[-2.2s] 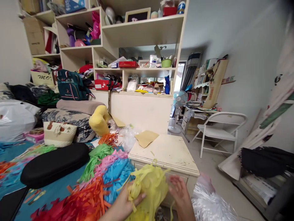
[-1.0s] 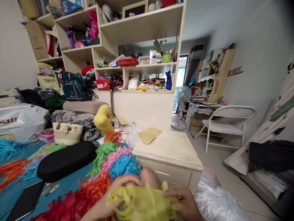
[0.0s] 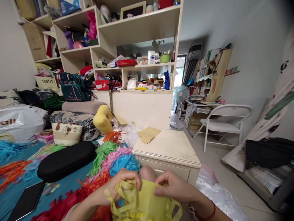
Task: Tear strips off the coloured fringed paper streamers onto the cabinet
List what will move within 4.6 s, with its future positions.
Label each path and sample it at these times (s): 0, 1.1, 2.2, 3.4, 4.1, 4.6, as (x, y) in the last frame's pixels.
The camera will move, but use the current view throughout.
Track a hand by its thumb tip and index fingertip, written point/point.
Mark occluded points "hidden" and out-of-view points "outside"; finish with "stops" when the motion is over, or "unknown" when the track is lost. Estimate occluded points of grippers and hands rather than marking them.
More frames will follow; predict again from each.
yellow fringed paper strip: (145, 198) (150, 183) (152, 199) (156, 216) (167, 206) (155, 202)
left hand: (135, 195)/(137, 195) (143, 170)/(136, 181) (145, 192)/(142, 198) (169, 220)/outside (155, 207)/(146, 218) (145, 199)/(147, 217)
right hand: (152, 192)/(159, 199) (170, 191)/(163, 180) (164, 195)/(158, 194) (186, 219)/outside outside/(163, 182) (169, 198)/(164, 200)

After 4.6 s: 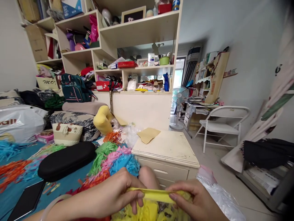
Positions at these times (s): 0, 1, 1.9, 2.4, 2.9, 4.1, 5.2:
yellow fringed paper strip: (154, 198) (152, 204) (155, 203) (156, 208) (161, 212) (160, 206) (161, 210)
left hand: (144, 195)/(146, 212) (142, 205)/outside (151, 198)/(153, 217) (144, 202)/(156, 211) (151, 207)/outside (144, 199)/(164, 206) (142, 213)/(166, 214)
right hand: (168, 194)/(163, 196) (153, 208)/outside (165, 202)/(161, 216) (181, 215)/outside outside/(158, 202) (173, 210)/(159, 214) unknown

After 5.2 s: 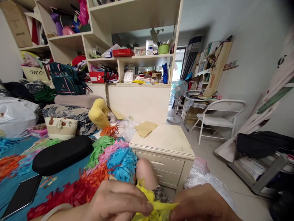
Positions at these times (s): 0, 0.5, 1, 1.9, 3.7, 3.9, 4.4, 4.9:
yellow fringed paper strip: (157, 207) (155, 203) (161, 204) (156, 191) hidden (130, 146) (138, 157) (142, 166)
left hand: (137, 209)/(162, 211) (141, 202)/(152, 210) (158, 199)/(161, 202) (157, 187)/(154, 197) unknown

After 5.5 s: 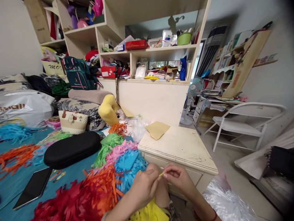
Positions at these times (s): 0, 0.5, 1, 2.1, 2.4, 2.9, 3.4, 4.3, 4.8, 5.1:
yellow fringed paper strip: (160, 176) (153, 169) (171, 140) stops
yellow fringed paper strip: hidden hidden hidden hidden hidden hidden hidden (148, 209) (157, 195) (188, 167)
stack of yellow fringed paper: (149, 214) (149, 214) outside outside outside outside outside (139, 220) hidden hidden
left hand: (157, 177)/(158, 184) (156, 169)/(157, 160) outside outside outside outside outside (143, 219)/outside unknown
right hand: (162, 175)/(163, 177) (159, 156)/(160, 160) (166, 180)/(165, 181) outside outside outside (159, 220)/outside (156, 210)/(151, 210) (172, 169)/(174, 173) (195, 154)/(198, 159)

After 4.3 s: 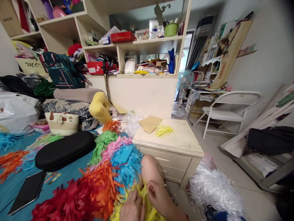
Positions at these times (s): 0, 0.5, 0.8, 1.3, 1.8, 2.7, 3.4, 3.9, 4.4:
yellow fringed paper strip: (144, 193) (153, 180) (178, 153) (164, 183) (157, 178) (164, 192) (166, 200) (160, 203) (157, 198)
right hand: (151, 193)/(147, 194) (165, 157)/(167, 160) (185, 141)/(187, 145) (171, 169)/(168, 168) (173, 166)/(165, 157) (184, 189)/(174, 179) (194, 202)/outside (163, 197)/(167, 202) (165, 185)/(179, 194)

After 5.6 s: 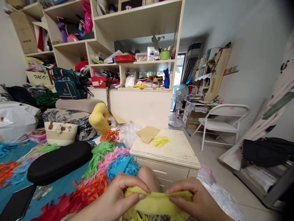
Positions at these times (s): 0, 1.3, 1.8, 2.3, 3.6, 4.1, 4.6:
yellow fringed paper strip: (155, 204) (158, 200) (160, 203) (161, 205) (163, 202) (164, 196) (162, 205)
left hand: (144, 194)/(149, 195) (159, 202)/(162, 211) (149, 199)/(161, 205) (151, 202)/(157, 220) unknown
right hand: (167, 199)/(164, 199) (163, 202)/(167, 217) (182, 207)/outside (185, 211)/(170, 202) (168, 204)/(174, 216) (174, 197)/(164, 196) (180, 209)/outside

